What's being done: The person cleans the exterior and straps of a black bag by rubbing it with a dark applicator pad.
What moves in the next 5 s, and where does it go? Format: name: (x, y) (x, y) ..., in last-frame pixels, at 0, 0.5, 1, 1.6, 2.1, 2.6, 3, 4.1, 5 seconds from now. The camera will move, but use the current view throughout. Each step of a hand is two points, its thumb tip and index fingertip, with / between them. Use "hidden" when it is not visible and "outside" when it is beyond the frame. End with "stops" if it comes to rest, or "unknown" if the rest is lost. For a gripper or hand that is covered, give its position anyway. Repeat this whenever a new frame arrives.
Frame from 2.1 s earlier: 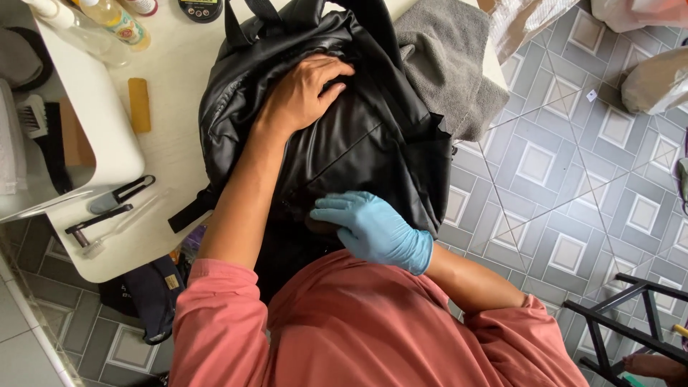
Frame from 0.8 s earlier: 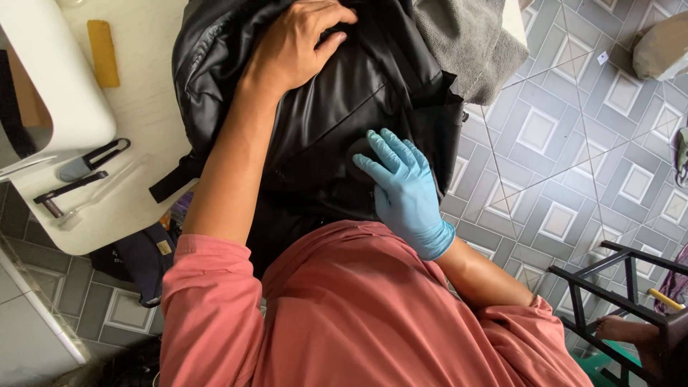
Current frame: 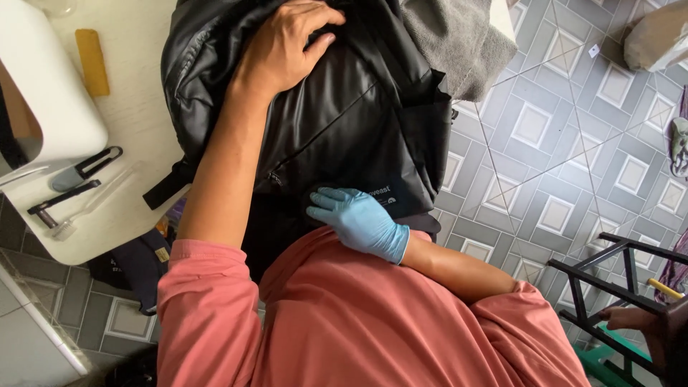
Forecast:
dark round applicator pad: (320, 203) (378, 178) (383, 179) (425, 129) (403, 183) (373, 209) (335, 216) (325, 156) (369, 79)
right hand: (334, 222)/(309, 211) (377, 200)/(365, 187) (389, 197)/(377, 189) (409, 123)/(415, 105) (402, 185)/(386, 169) (368, 213)/(357, 193) (340, 222)/(322, 214) (337, 176)/(306, 164) (375, 110)/(357, 69)

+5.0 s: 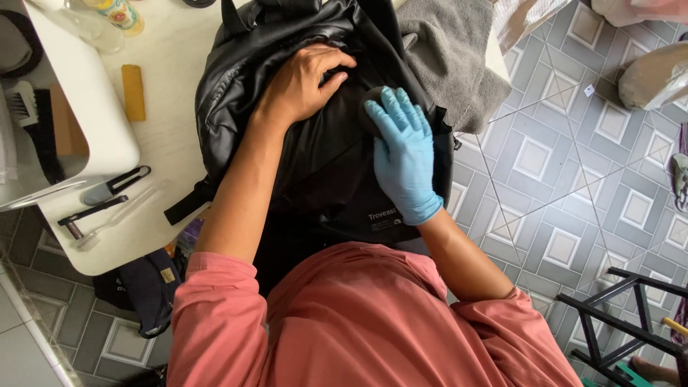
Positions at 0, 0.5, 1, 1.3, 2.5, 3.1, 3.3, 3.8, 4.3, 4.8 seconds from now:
dark round applicator pad: (377, 112) (337, 160) (348, 168) (340, 173) (331, 165) (349, 111) (351, 111) (351, 107) (373, 130) (317, 185)
right hand: (382, 139)/(368, 103) (355, 176)/(330, 160) (361, 168)/(346, 148) (345, 199)/(318, 186) (340, 168)/(316, 154) (356, 121)/(333, 112) (346, 135)/(324, 121) (354, 131)/(335, 111) (376, 140)/(371, 113) (330, 174)/(319, 158)

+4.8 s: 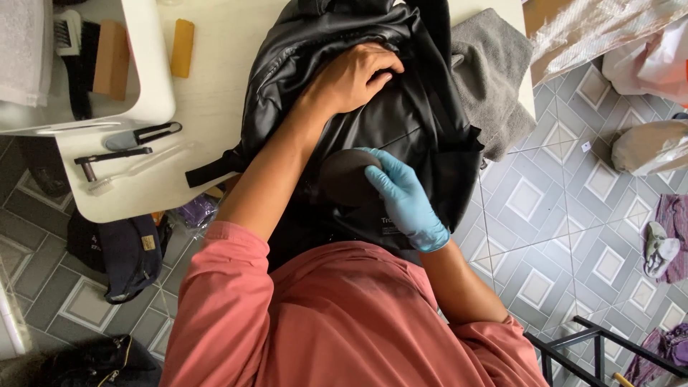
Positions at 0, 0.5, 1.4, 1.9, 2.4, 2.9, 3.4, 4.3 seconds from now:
black leather backpack: (358, 121) (359, 122) (373, 118) (379, 116) (370, 122) (358, 128) (351, 130) (350, 125)
dark round applicator pad: (349, 176) (386, 119) (364, 127) (402, 121) (387, 133) (334, 156) (338, 144) (325, 114)
left hand: (389, 74)/(401, 71) (390, 75)/(401, 72) (388, 72)/(396, 78) (387, 64)/(401, 70) (396, 74)/(411, 72) (320, 115)/(335, 97) (297, 106)/(323, 88) (268, 68)/(298, 61)
right hand: (367, 168)/(355, 151) (348, 172)/(358, 124) (347, 164)/(345, 129) (382, 133)/(388, 112) (375, 148)/(377, 122) (326, 185)/(318, 160) (355, 174)/(317, 158) (318, 132)/(303, 125)

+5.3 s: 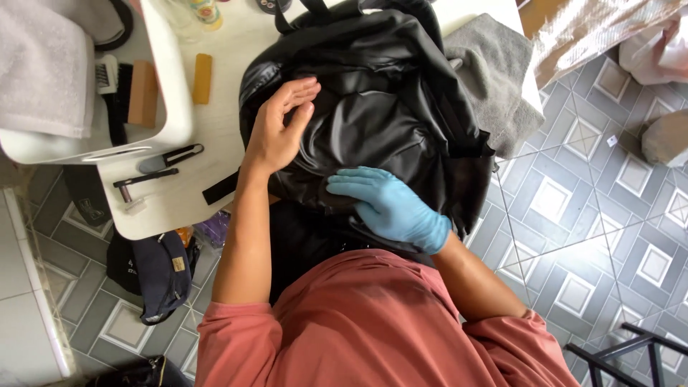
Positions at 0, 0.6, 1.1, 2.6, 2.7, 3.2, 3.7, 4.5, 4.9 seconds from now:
black leather backpack: (363, 129) (369, 129) (368, 125) (373, 130) (373, 132) (372, 129) (378, 122) (369, 131) (374, 123)
dark round applicator pad: (342, 191) (440, 142) (445, 129) (343, 167) (328, 215) (347, 195) (383, 189) (552, 175) (467, 215)
left hand: (314, 104)/(316, 79) (393, 125)/(388, 97) (390, 120)/(377, 120) (373, 74)/(384, 72) (373, 74)/(383, 72) (375, 73)/(386, 71) (374, 76)/(389, 75) (477, 142)/(446, 157) (468, 116)/(438, 132)
right hand: (358, 201)/(327, 184) (451, 141)/(447, 117) (458, 127)/(457, 109) (347, 184)/(325, 174) (335, 225)/(310, 220) (355, 211)/(335, 203) (390, 207)/(373, 190) (544, 176)/(556, 169) (466, 228)/(452, 204)

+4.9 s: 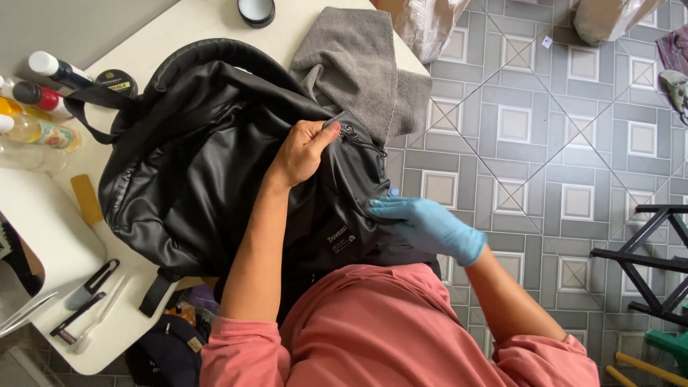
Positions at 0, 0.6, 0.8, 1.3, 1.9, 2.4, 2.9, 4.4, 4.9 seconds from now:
black leather backpack: (247, 172) (243, 170) (242, 166) (240, 168) (240, 169) (236, 174) (229, 173) (228, 187) (228, 189)
dark round applicator pad: (383, 213) (341, 212) (382, 211) (399, 212) (399, 188) (390, 187) (372, 196) (387, 183) (376, 184)
left hand: (337, 121)/(315, 150) (330, 116)/(313, 146) (327, 116)/(311, 148) (314, 117)/(302, 142) (312, 112)/(307, 138) (318, 119)/(314, 142) (321, 120)/(309, 148) (326, 227)/(323, 228) (324, 227)/(320, 230)
right hand: (388, 225)/(364, 209) (357, 231)/(331, 231) (395, 217)/(359, 212) (404, 215)/(389, 205) (406, 191)/(390, 182) (397, 189)/(384, 173) (376, 199)/(358, 184) (401, 190)/(384, 179) (388, 194)/(366, 185)

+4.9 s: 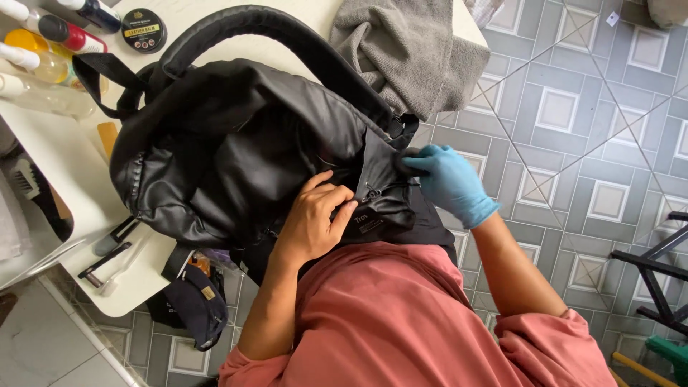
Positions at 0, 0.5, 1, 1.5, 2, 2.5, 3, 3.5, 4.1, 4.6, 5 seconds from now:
dark round applicator pad: (411, 162) (406, 159) (410, 147) (402, 153) (365, 173) (358, 166) (383, 216) (389, 148) (402, 148) (421, 148) (375, 209)
left hand: (355, 204)/(350, 206) (353, 201)/(348, 203) (352, 200)/(347, 204) (350, 200)/(346, 203) (346, 200)/(348, 201) (339, 195)/(343, 194) (375, 175)/(378, 171) (357, 154)/(354, 104) (353, 153)/(352, 105) (353, 157)/(354, 106) (346, 150)/(352, 101)
right hand: (423, 174)/(400, 163) (410, 176)/(396, 158) (419, 164)/(408, 147) (408, 171)/(398, 151) (387, 200)/(362, 169) (368, 190)/(346, 155) (388, 230)/(362, 210) (408, 169)/(380, 142) (405, 153)/(392, 142) (431, 157)/(418, 133) (381, 216)/(362, 218)

